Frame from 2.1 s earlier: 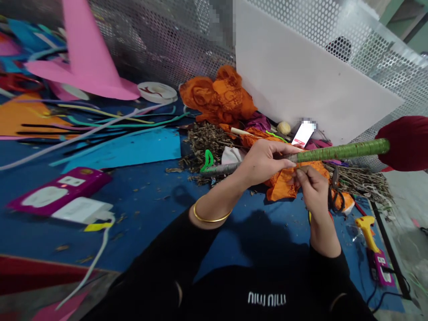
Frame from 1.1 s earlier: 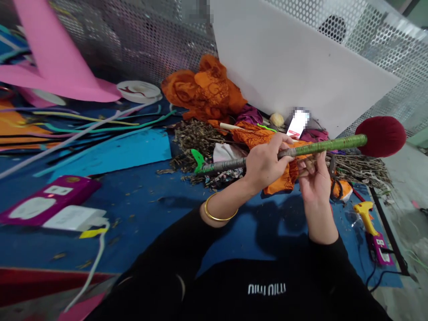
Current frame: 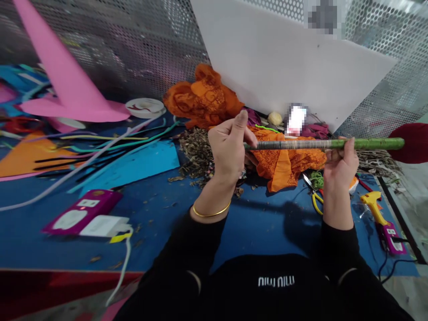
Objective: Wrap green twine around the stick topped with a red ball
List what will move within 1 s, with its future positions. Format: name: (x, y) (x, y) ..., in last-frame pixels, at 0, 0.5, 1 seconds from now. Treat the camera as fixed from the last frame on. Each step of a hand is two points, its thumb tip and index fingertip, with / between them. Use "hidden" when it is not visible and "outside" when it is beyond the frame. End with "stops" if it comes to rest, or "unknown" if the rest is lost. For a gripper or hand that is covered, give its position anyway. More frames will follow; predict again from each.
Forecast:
stick topped with a red ball: (324, 144) (341, 141) (340, 142)
green twine: (336, 147) (359, 148) (360, 147)
left hand: (238, 106)/(249, 139) (260, 117)/(256, 116) (270, 125)/(264, 124)
right hand: (353, 136)/(342, 141) (377, 140)/(364, 143) (377, 140)/(365, 145)

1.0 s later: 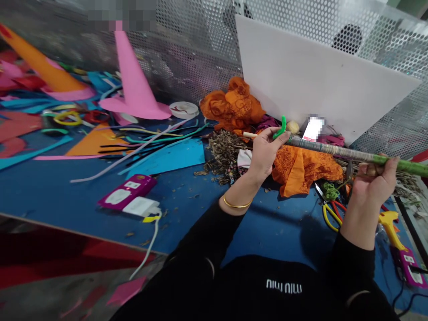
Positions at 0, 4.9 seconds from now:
left hand: (291, 133)/(284, 132) (282, 129)/(281, 124)

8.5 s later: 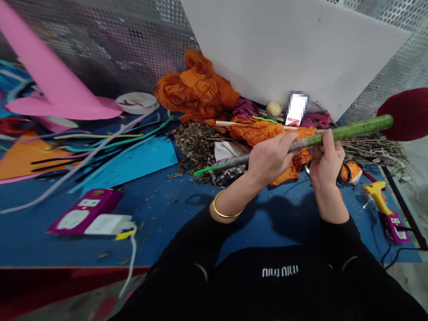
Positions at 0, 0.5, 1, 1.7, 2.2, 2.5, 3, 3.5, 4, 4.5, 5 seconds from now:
stick topped with a red ball: (308, 142) (308, 142) (305, 138) (296, 143) (298, 149) (295, 152) (298, 153) (294, 153) (271, 133) (283, 142) (293, 136)
green twine: (317, 143) (315, 143) (315, 141) (315, 140) (317, 146) (313, 147) (314, 144) (314, 144) (331, 133) (313, 137) (295, 142)
left hand: (297, 151)/(295, 137) (293, 152)/(295, 148) (291, 147)/(294, 144) (287, 149)/(291, 142) (291, 153)/(294, 145) (291, 155)/(291, 152) (294, 155)/(300, 147) (292, 152)/(303, 151) (266, 135)/(279, 127) (274, 147)/(284, 137) (281, 144)/(294, 130)
right hand: (330, 127)/(319, 135) (326, 127)/(316, 136) (334, 127)/(325, 141) (329, 138)/(322, 140) (331, 136)/(319, 138) (323, 136)/(314, 137) (320, 130)/(314, 132) (316, 132)/(317, 133) (381, 136)/(377, 134) unknown

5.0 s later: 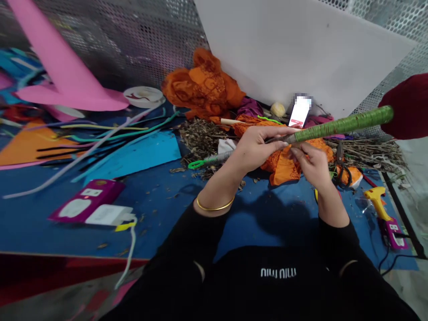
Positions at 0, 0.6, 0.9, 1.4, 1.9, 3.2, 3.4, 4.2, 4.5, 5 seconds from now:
stick topped with a red ball: (298, 137) (301, 140) (303, 143) (296, 145) (296, 148) (293, 154) (283, 143) (285, 139) (292, 135) (294, 132)
green twine: (299, 144) (307, 146) (310, 149) (313, 143) (313, 149) (317, 146) (322, 141) (309, 138) (306, 136) (298, 142)
left hand: (285, 145)/(299, 132) (291, 145)/(297, 137) (292, 147)/(299, 139) (290, 148)/(295, 142) (289, 151)/(295, 146) (290, 153)/(301, 149) (280, 145)/(293, 138) (276, 143)/(287, 134) (282, 142)/(294, 130) (284, 139)/(296, 129)
right hand: (291, 148)/(289, 155) (323, 147)/(310, 165) (329, 146)/(315, 165) (331, 143)/(314, 155) (326, 153)/(309, 163) (323, 136)/(312, 147) (345, 134)/(337, 146) unknown

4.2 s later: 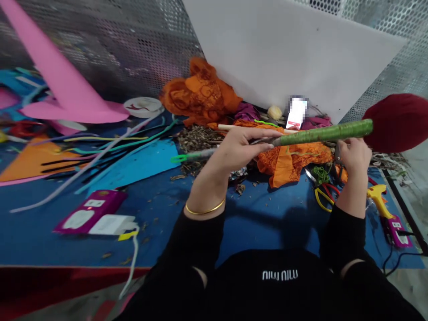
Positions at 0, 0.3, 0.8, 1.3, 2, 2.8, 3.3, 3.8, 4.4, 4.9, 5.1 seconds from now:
stick topped with a red ball: (281, 141) (288, 137) (289, 134) (298, 142) (292, 151) (289, 153) (270, 138) (278, 144) (287, 135) (289, 142) (289, 142)
green twine: (305, 138) (301, 138) (292, 144) (302, 149) (304, 148) (305, 149) (328, 134) (313, 137) (292, 142) (294, 148) (292, 149)
left hand: (272, 146)/(282, 136) (278, 144)/(289, 132) (280, 141)/(291, 131) (288, 147)/(294, 140) (286, 152)/(292, 148) (288, 155)/(296, 154) (265, 140)/(276, 133) (268, 148)/(278, 141) (281, 142)/(289, 134) (285, 132)/(282, 151) (282, 129)/(275, 151)

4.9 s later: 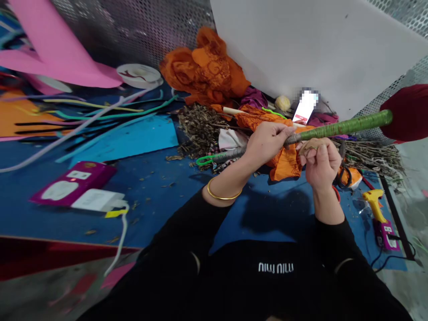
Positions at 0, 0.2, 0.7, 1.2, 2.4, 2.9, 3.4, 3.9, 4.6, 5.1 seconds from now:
stick topped with a red ball: (300, 136) (298, 137) (297, 143) (296, 148) (290, 150) (284, 141) (257, 121) (296, 133) (301, 131) (303, 137)
green twine: (308, 144) (306, 144) (304, 147) (311, 146) (314, 147) (318, 144) (324, 129) (319, 132) (309, 138) (314, 144)
left hand: (297, 125)/(290, 145) (293, 122)/(282, 144) (294, 125)/(285, 138) (297, 133)/(286, 142) (300, 153)/(307, 152) (292, 143)/(298, 144) (263, 120)/(268, 116) (292, 138)/(300, 129) (296, 134)/(301, 127) (299, 139)/(301, 135)
right hand: (321, 144)/(309, 158) (318, 142)/(307, 158) (320, 138)/(315, 159) (328, 133)/(318, 151) (322, 129)/(314, 139) (333, 132)/(332, 144) (373, 137)/(371, 133) unknown

